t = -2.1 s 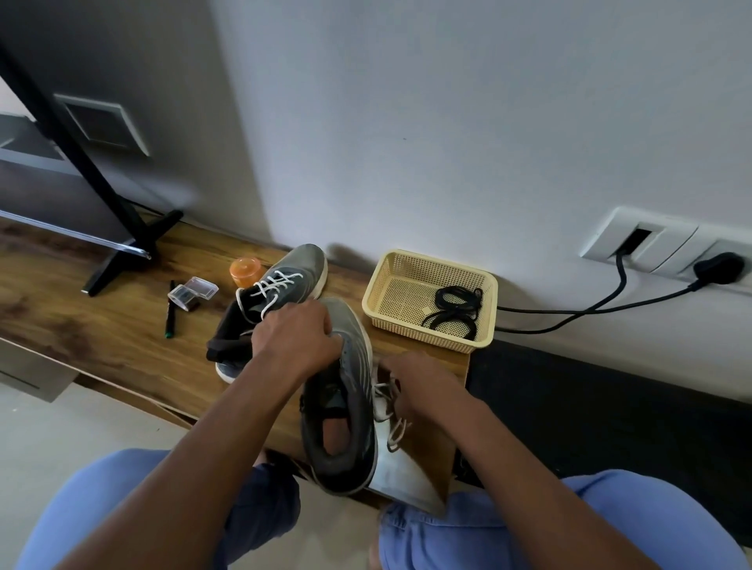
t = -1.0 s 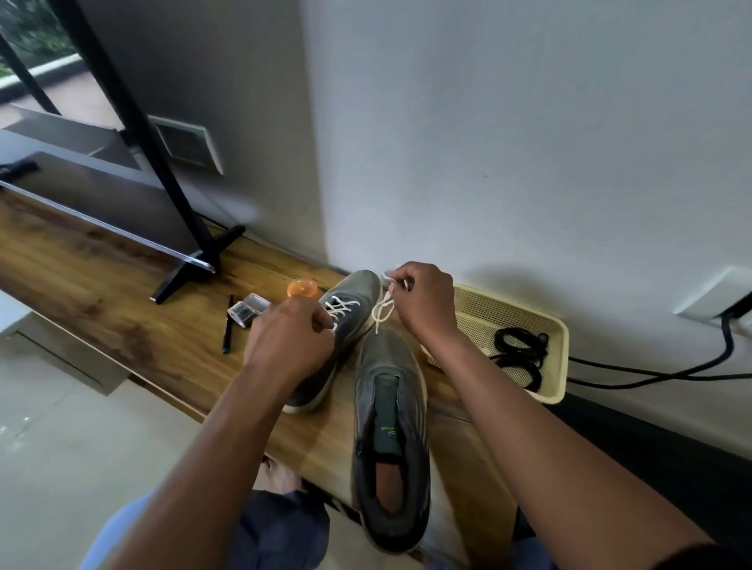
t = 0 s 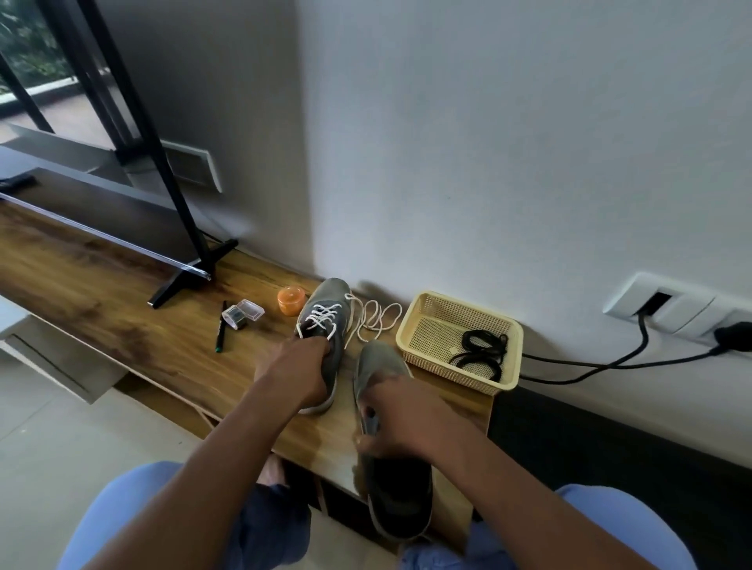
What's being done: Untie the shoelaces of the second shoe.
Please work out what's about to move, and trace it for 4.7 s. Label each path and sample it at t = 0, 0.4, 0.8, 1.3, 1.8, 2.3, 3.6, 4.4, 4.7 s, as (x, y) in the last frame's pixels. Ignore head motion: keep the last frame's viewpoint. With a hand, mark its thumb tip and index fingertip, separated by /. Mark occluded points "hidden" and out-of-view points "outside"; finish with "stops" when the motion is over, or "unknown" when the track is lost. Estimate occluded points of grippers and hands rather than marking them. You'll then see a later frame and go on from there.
grey sneaker without lace: (391, 441) (420, 438) (424, 444) stops
grey sneaker with white lace: (321, 344) (337, 381) (342, 382) (339, 385) (339, 383) (337, 383) (344, 392) (337, 391) (334, 391)
white shoelace threaded in sneaker: (321, 320) (337, 353) (344, 353) (348, 354) (342, 347) (338, 354) (345, 355) (326, 355) (322, 363)
left hand: (317, 378)/(328, 351) (349, 424)/(350, 396) (336, 375)/(333, 369) (339, 358)/(340, 354) (327, 352)/(331, 348) (334, 364)/(342, 347) (339, 369)/(341, 362) (299, 348)/(304, 343) (279, 352)/(285, 337)
right hand: (357, 440)/(366, 417) (395, 443)/(389, 419) (366, 366)/(366, 360) (348, 366)/(351, 355) (341, 366)/(351, 355) (343, 367)/(356, 355) (339, 370)/(361, 359) (351, 380)/(354, 370) (335, 371)/(333, 343)

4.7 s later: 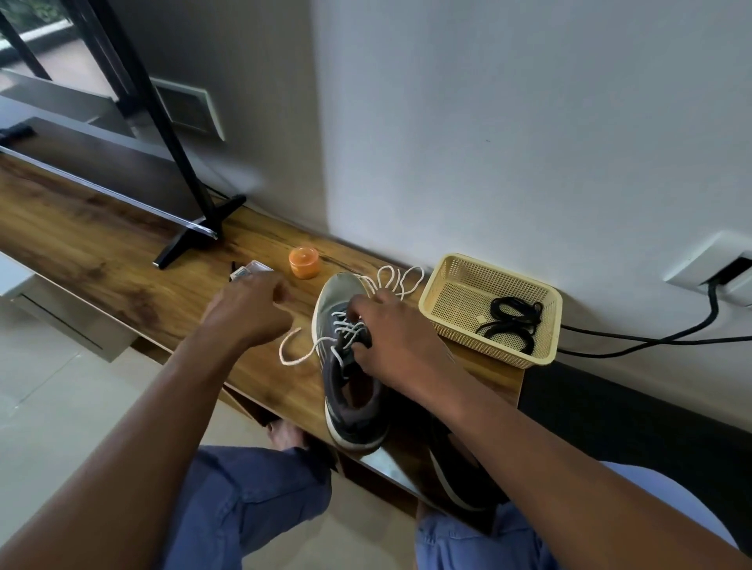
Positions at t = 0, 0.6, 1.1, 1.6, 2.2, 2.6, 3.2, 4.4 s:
white shoelace threaded in sneaker: (338, 333) (340, 325) (342, 327) (351, 321) stops
left hand: (291, 319)/(297, 303) (344, 343)/(332, 339) (341, 342)/(330, 340) (338, 345)/(330, 329) (345, 335)/(338, 327) (354, 331)/(343, 327) (352, 326)/(356, 318) (345, 318)/(343, 315)
right hand: (353, 341)/(350, 310) (353, 338)/(351, 334) (358, 342)/(353, 317) (380, 315)/(378, 318) (401, 317)/(394, 305) (353, 347)/(367, 322) (364, 344)/(381, 339) (376, 350)/(399, 359)

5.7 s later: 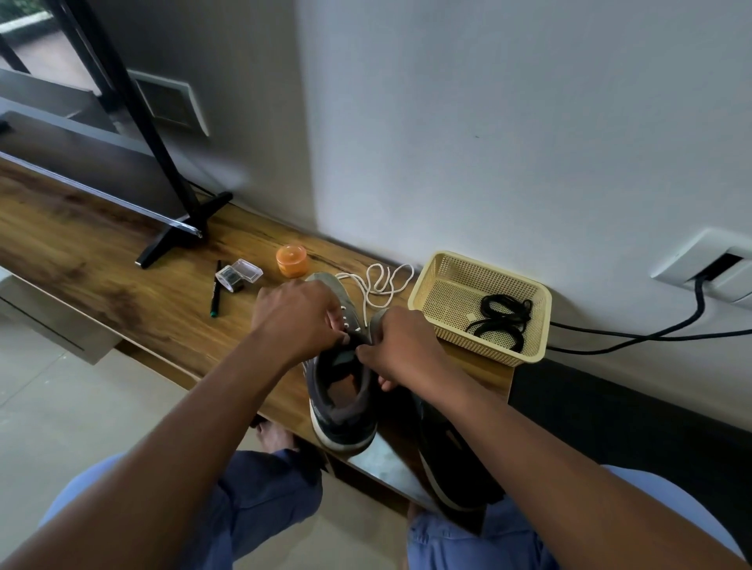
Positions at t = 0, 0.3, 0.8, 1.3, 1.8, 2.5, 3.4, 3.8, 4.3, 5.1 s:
white shoelace threaded in sneaker: (343, 323) (345, 324) (320, 327) (321, 325) (327, 321) (319, 325) (320, 325) (335, 318) (346, 318) (343, 317)
left hand: (350, 331)/(339, 323) (348, 331)/(345, 328) (266, 301)/(251, 302) (321, 356)/(309, 354) (304, 362)/(297, 366) (307, 358)/(302, 363) (310, 358)/(302, 365) (323, 348)/(302, 366) (330, 325)/(334, 321) (336, 326)/(338, 321)
right hand: (369, 346)/(384, 360) (370, 344)/(383, 359) (357, 352)/(382, 355) (325, 336)/(327, 328) (363, 312)/(359, 309) (326, 339)/(332, 340) (336, 327)/(337, 329) (378, 310)/(376, 299) (350, 342)/(374, 342) (364, 340)/(382, 340)

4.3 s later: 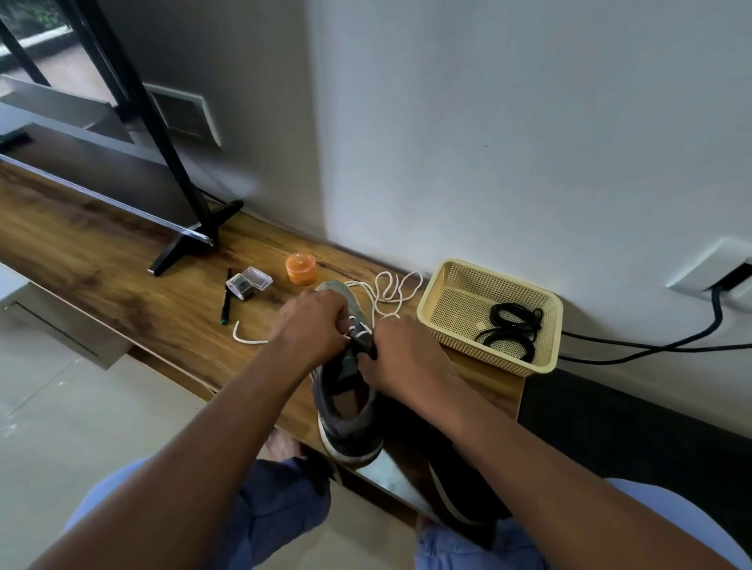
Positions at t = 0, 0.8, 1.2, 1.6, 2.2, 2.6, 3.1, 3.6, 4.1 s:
white shoelace threaded in sneaker: (355, 327) (352, 326) (341, 329) (341, 328) (350, 332) (337, 329) (327, 330) (345, 322) (331, 329)
left hand: (340, 334)/(343, 330) (345, 336)/(347, 330) (318, 314)/(330, 299) (323, 312)/(317, 311) (350, 340)/(346, 332) (305, 315)/(301, 318) (330, 347)/(321, 358) (320, 341)/(315, 351) (320, 340)/(322, 350)
right hand: (360, 351)/(384, 352) (373, 349)/(391, 349) (372, 351)/(385, 352) (375, 351)/(394, 353) (371, 353)/(391, 351) (373, 355)/(394, 354) (342, 344)/(330, 332) (379, 316)/(372, 318) (347, 338)/(346, 337)

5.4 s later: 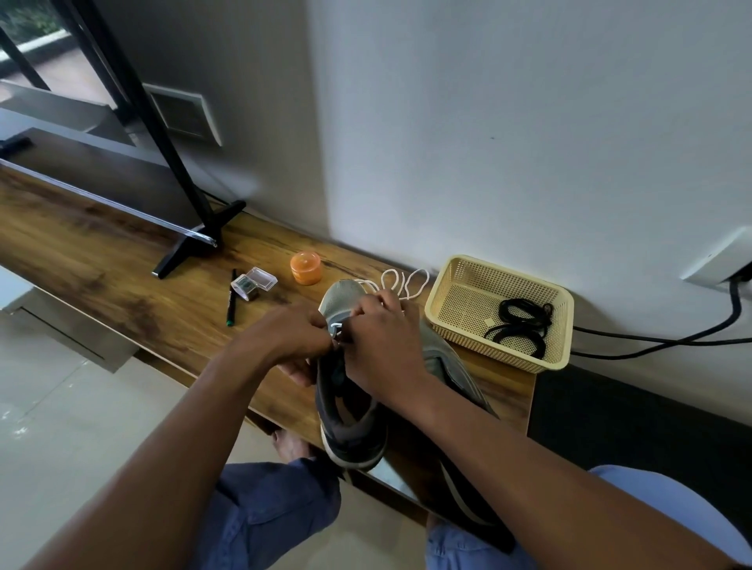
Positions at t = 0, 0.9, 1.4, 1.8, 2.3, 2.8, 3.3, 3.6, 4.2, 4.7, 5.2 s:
white shoelace threaded in sneaker: (337, 330) (336, 330) (348, 324) (360, 325) (349, 325) (357, 329) (340, 329) (357, 329) (347, 328) (346, 328) (323, 331)
left hand: (321, 344)/(330, 350) (322, 347)/(325, 354) (326, 343)/(321, 355) (347, 326)/(354, 321) (317, 314)/(319, 314) (350, 342)/(350, 330) (305, 311)/(308, 308) (352, 335)/(347, 328) (330, 320)/(331, 316) (323, 313)/(324, 315) (295, 306)/(289, 312)
right hand: (356, 344)/(355, 343) (359, 341)/(353, 342) (387, 310)/(378, 313) (371, 321)/(383, 308) (376, 348)/(383, 344) (376, 350)/(387, 350) (378, 350)/(385, 350) (379, 350)/(385, 349) (378, 351)/(382, 351) (379, 349)/(384, 347) (367, 355)/(381, 358)

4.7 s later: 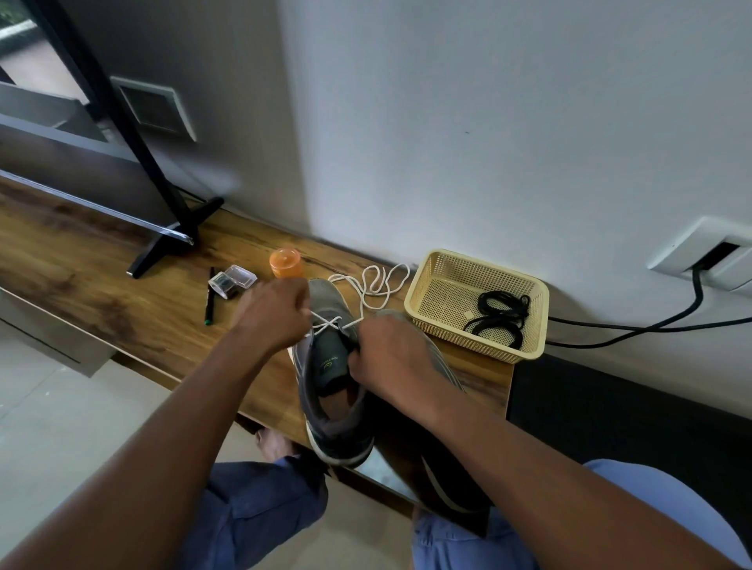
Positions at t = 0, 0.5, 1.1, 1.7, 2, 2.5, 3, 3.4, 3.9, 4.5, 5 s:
white shoelace threaded in sneaker: (325, 323) (303, 328) (314, 322) (312, 322) (326, 315) (318, 320) (309, 325) (328, 317) (311, 327) (337, 311) (343, 312)
left hand: (302, 309)/(303, 311) (273, 302)/(268, 309) (304, 325)/(292, 332) (302, 332)/(291, 335) (301, 332)/(290, 337) (300, 327)/(292, 338) (306, 336)/(295, 345) (305, 339)/(295, 341) (298, 333)/(293, 341) (317, 322)/(307, 318) (325, 319)/(325, 317)
right hand: (358, 343)/(363, 342) (346, 350)/(360, 353) (320, 326)/(332, 314) (330, 320)/(320, 323) (344, 306)/(344, 289) (341, 314)/(332, 318) (328, 344)/(327, 341) (355, 303)/(345, 291) (331, 326)/(326, 327) (356, 310)/(365, 279) (334, 340)/(342, 341)

